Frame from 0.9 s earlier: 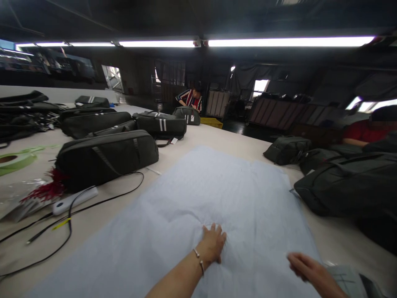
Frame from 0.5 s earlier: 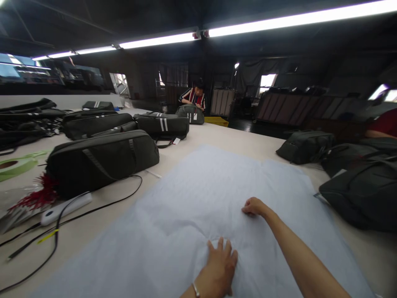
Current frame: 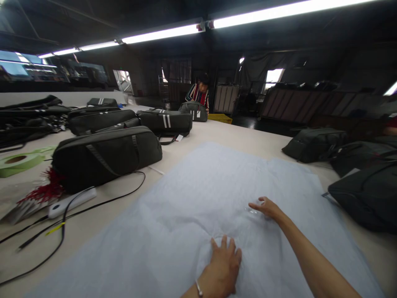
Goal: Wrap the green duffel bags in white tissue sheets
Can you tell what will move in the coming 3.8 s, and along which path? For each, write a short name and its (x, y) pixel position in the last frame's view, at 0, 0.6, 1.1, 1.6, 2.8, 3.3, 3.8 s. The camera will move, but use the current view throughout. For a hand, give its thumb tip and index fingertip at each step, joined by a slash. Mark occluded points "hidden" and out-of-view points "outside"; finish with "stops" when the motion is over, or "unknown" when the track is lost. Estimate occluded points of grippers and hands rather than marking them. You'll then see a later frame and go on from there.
white tissue sheet: (214, 225) (213, 227) (206, 256) outside outside stops
strip of clear tape: (254, 211) (253, 200) (252, 191) stops
left hand: (237, 297)/(242, 251) (240, 269)/(241, 238) outside outside unknown
right hand: (251, 204)/(260, 201) (238, 207)/(242, 197) outside outside outside unknown

